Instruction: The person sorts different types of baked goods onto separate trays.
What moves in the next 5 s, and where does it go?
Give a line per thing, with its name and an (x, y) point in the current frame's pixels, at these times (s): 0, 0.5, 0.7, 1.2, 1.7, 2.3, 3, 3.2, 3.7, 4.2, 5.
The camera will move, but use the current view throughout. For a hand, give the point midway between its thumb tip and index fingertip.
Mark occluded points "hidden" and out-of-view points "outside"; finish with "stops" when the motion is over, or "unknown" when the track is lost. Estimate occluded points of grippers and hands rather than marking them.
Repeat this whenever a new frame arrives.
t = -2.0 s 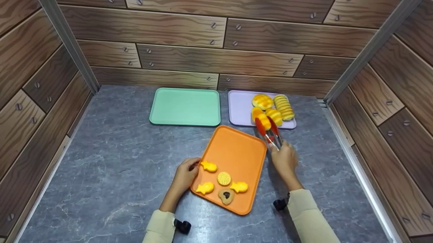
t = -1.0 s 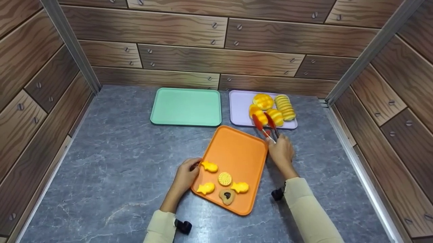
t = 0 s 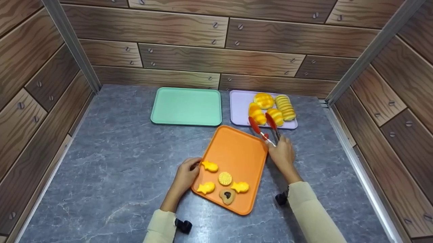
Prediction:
red-tipped metal tongs: (268, 132) (268, 138) (266, 142) (251, 159) (242, 169) (235, 174) (235, 171) (236, 166) (236, 146) (233, 133) (228, 126)
yellow fish-shaped cookie: (210, 166) (210, 166) (210, 166) (210, 166) (210, 166) (210, 166) (211, 163) (213, 157) (216, 134) (216, 121) (213, 115)
right hand: (278, 143) (279, 149) (278, 153) (266, 167) (257, 175) (250, 178) (251, 176) (253, 171) (251, 153) (247, 140) (240, 137)

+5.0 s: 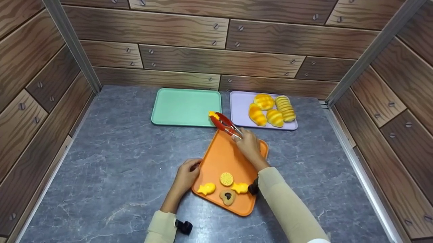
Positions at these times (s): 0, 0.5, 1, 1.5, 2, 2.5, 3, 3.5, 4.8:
red-tipped metal tongs: (229, 127) (230, 128) (239, 149) (248, 170) (247, 180) (247, 175) (247, 171) (246, 168) (244, 158)
round yellow biscuit: (226, 179) (226, 179) (226, 179) (226, 179) (226, 179) (229, 171) (229, 165) (228, 162) (224, 148)
right hand: (240, 137) (242, 137) (253, 156) (264, 174) (263, 183) (263, 179) (263, 177) (261, 173) (259, 165)

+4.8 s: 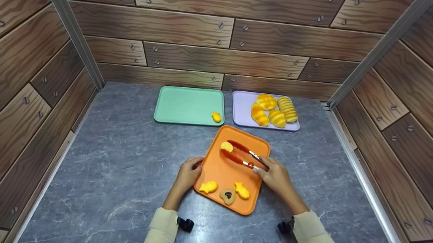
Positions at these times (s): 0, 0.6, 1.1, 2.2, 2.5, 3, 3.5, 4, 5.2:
red-tipped metal tongs: (246, 158) (236, 143) (225, 133) (218, 124) (220, 125) (234, 137) (245, 151) (257, 166) (264, 196)
round yellow biscuit: (227, 147) (217, 132) (208, 124) (203, 118) stops
right hand: (261, 165) (249, 149) (238, 140) (230, 133) (234, 132) (246, 143) (259, 159) (271, 174) (281, 201)

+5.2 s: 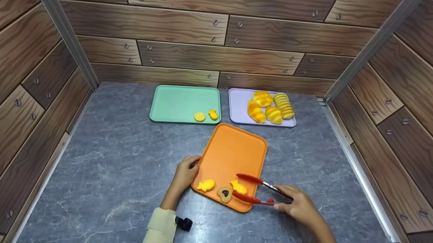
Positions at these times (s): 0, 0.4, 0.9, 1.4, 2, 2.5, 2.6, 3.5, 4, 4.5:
red-tipped metal tongs: (262, 192) (259, 191) (260, 189) (261, 180) (264, 182) (256, 172) (255, 171) (255, 171) (253, 167) (247, 158)
yellow fish-shaped cookie: (239, 188) (238, 186) (240, 184) (242, 174) (245, 170) (237, 161) (237, 161) (237, 158) (236, 154) (230, 146)
right hand: (278, 197) (276, 195) (276, 194) (277, 187) (280, 189) (271, 180) (269, 178) (268, 179) (267, 174) (262, 166)

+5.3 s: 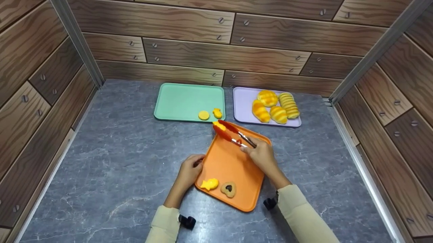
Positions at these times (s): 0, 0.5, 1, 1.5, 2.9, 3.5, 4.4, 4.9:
red-tipped metal tongs: (235, 136) (226, 124) (218, 115) (216, 112) (231, 134) (235, 153) (247, 169) (252, 188)
yellow fish-shaped cookie: (219, 126) (212, 113) (206, 106) stops
right hand: (249, 144) (239, 132) (230, 124) (226, 122) (245, 142) (250, 160) (263, 176) (269, 190)

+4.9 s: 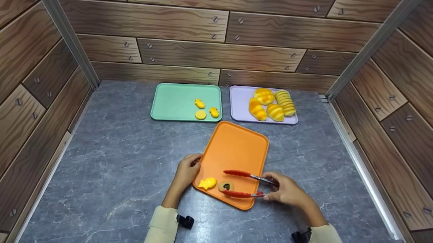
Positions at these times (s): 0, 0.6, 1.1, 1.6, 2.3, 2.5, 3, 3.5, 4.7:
red-tipped metal tongs: (250, 186) (251, 189) (249, 188) (250, 180) (249, 171) (248, 170) (248, 169) (247, 162) (225, 136)
brown heart-shaped cookie: (226, 187) (223, 189) (221, 188) (224, 176) (227, 164) (227, 164) (228, 163) (226, 154) (208, 125)
right hand: (266, 187) (267, 191) (265, 190) (266, 183) (264, 175) (263, 176) (263, 176) (262, 169) (237, 146)

